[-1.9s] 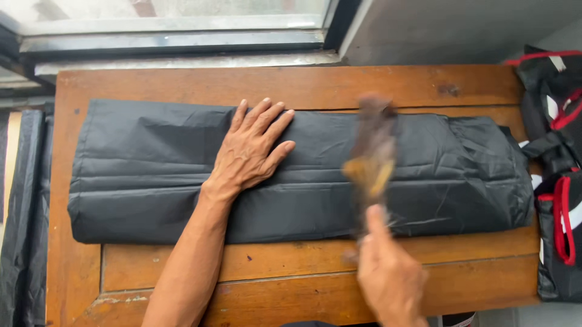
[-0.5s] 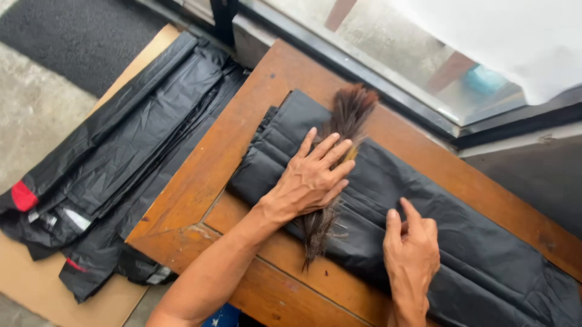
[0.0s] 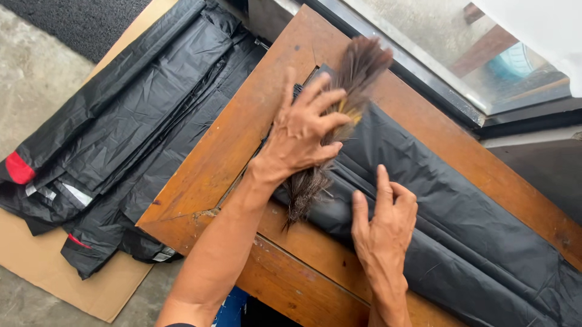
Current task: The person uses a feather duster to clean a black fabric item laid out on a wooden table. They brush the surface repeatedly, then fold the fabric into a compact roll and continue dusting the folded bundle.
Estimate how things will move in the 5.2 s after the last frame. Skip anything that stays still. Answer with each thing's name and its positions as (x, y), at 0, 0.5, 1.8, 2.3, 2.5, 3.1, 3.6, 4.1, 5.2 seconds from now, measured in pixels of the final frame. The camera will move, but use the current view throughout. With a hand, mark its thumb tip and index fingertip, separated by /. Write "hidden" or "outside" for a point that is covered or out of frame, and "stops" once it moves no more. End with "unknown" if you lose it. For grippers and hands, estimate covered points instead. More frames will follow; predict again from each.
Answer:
brown and yellow feather duster: (336, 127) (353, 129) (448, 229) (321, 144) (375, 180) (386, 185) (492, 251) (541, 307) (537, 314)
left hand: (342, 144)/(348, 122) (350, 144)/(354, 127) (344, 133)/(342, 116) (358, 116)/(347, 115) (391, 152)/(384, 123) (387, 172)/(405, 137) (414, 198)/(446, 172) (471, 264)/(498, 233) (472, 263)/(492, 233)
right hand: (354, 196)/(382, 168) (340, 204)/(352, 165) (407, 267)/(435, 242) (288, 219)/(288, 195) (353, 251)/(381, 212) (369, 249)/(386, 217) (443, 288)/(469, 265) outside/(517, 324) outside

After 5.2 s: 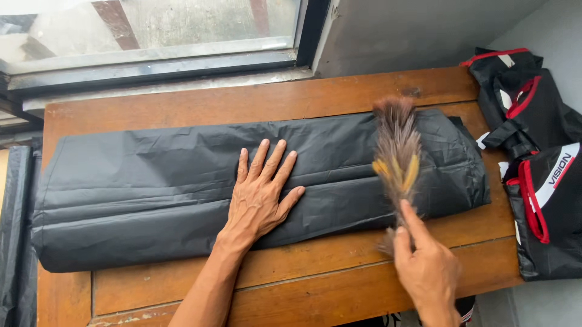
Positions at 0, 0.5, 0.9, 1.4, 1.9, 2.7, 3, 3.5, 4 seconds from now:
brown and yellow feather duster: (397, 177) (316, 184) (310, 191) (316, 180) (202, 196) (186, 211) (101, 216) (198, 218) (107, 219)
left hand: (303, 189)/(294, 154) (295, 187)/(287, 153) (290, 187)/(283, 159) (238, 160)/(242, 141) (144, 182)/(145, 165) (192, 208)/(183, 202) (107, 212)/(106, 199) (201, 223)/(198, 216) (115, 210)/(116, 199)
right hand: (399, 233)/(402, 204) (342, 233)/(337, 203) (337, 244)/(334, 210) (318, 245)/(324, 208) (219, 256)/(221, 213) (233, 174)/(237, 151) (234, 173)/(238, 151) (242, 172)/(242, 151) (239, 168)/(238, 149)

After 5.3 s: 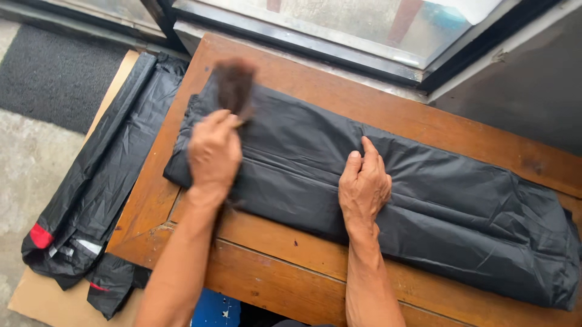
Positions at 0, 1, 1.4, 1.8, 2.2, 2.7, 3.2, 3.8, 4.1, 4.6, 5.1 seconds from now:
brown and yellow feather duster: (226, 132) (528, 262) (420, 221) (525, 274) (410, 239) (328, 186) (208, 134) (418, 215) (553, 323) outside outside
folded black fabric item: (368, 191) (368, 191) (368, 191) (368, 191) (368, 191) (368, 191) (368, 191) (368, 191) (368, 191) (342, 195) (333, 203)
left hand: (235, 133)/(240, 123) (362, 164)/(362, 137) (362, 169)/(364, 141) (337, 155)/(333, 125) (346, 154)/(345, 119) (275, 111)/(283, 96) (187, 79)/(182, 58) (272, 121)/(251, 81) (297, 132)/(304, 86) (317, 161)/(332, 128) (306, 171)/(316, 137)
right hand: (356, 154)/(364, 137) (495, 265)/(514, 243) (407, 236)/(416, 208) (498, 291)/(518, 267) (395, 258)/(408, 231) (331, 204)/(342, 176) (209, 160)/(216, 141) (405, 239)/(426, 209) outside/(556, 324) (484, 239)/(526, 207) (439, 218)/(454, 179)

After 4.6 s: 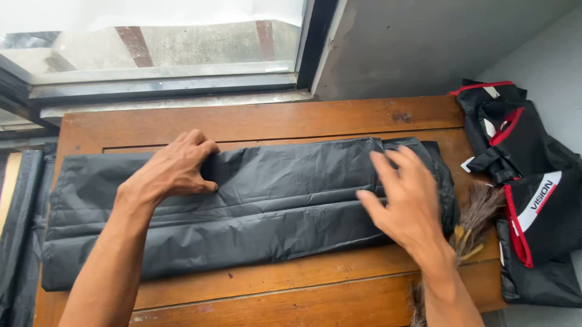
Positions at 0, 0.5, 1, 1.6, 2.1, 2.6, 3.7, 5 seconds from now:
brown and yellow feather duster: (464, 245) (464, 245) (464, 245) (464, 245) (464, 245) (464, 245) (464, 245) (374, 168)
folded black fabric item: (255, 207) (251, 218) (258, 225) (232, 156) (265, 197) (252, 230) (223, 203) (243, 186)
left hand: (212, 188)/(216, 153) (206, 202)/(206, 167) (159, 211)/(163, 188) (45, 178)/(51, 167) (74, 255)/(104, 222) (78, 238)/(73, 232) (223, 181)/(228, 171) (338, 203)/(332, 162)
right hand: (365, 194)/(378, 156) (334, 191)/(335, 153) (345, 189)/(345, 164) (428, 159)/(407, 153) (394, 230)/(358, 209) (357, 223)/(360, 216) (321, 182)/(343, 180) (360, 232)/(370, 201)

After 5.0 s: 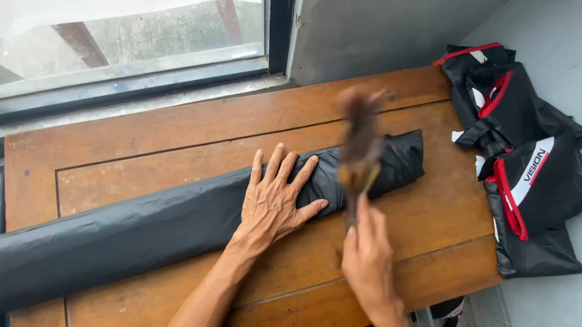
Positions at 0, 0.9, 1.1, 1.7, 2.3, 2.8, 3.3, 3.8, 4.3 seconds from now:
brown and yellow feather duster: (358, 173) (379, 171) (363, 176) (298, 205) (365, 181) (429, 180) (459, 205) stops
folded black fabric item: (205, 213) (205, 213) (205, 213) (205, 213) (205, 213) (205, 213) (219, 214) (255, 212) (265, 203)
left hand: (325, 203)/(315, 159) (331, 197)/(322, 153) (330, 191)/(323, 158) (258, 183)/(252, 168) (274, 178)/(268, 162) (276, 175)/(269, 164) (285, 186)/(278, 171) (292, 189)/(282, 178) (232, 193)/(222, 177)
right hand: (351, 231)/(359, 198) (390, 212)/(383, 186) (375, 215)/(367, 188) (334, 236)/(318, 207) (377, 217)/(369, 189) (427, 222)/(429, 194) (325, 205)/(335, 170) (314, 189)/(332, 156) (269, 214)/(282, 175)

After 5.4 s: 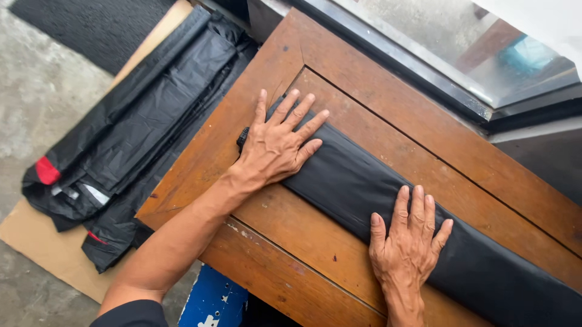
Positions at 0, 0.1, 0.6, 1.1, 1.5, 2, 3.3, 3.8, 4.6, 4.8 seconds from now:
folded black fabric item: (409, 218) (409, 218) (409, 218) (409, 218) (415, 233) (359, 198) (359, 198) (359, 198) (370, 216) (405, 178)
left hand: (324, 143)/(330, 112) (321, 139)/(326, 109) (320, 135)/(329, 108) (326, 136)/(338, 109) (362, 147)/(372, 111) (440, 224)/(447, 180) (497, 281)/(519, 247) (491, 276)/(519, 247) (362, 202)/(372, 184) (395, 183)/(394, 185)
right hand: (376, 217)/(406, 190) (375, 215)/(404, 188) (272, 168)/(319, 128) (386, 214)/(422, 177) (446, 228)/(490, 205) (422, 209)/(457, 184) (556, 283)/(579, 266) (516, 272)/(549, 246) (504, 305)/(519, 291) (562, 306)/(562, 309)

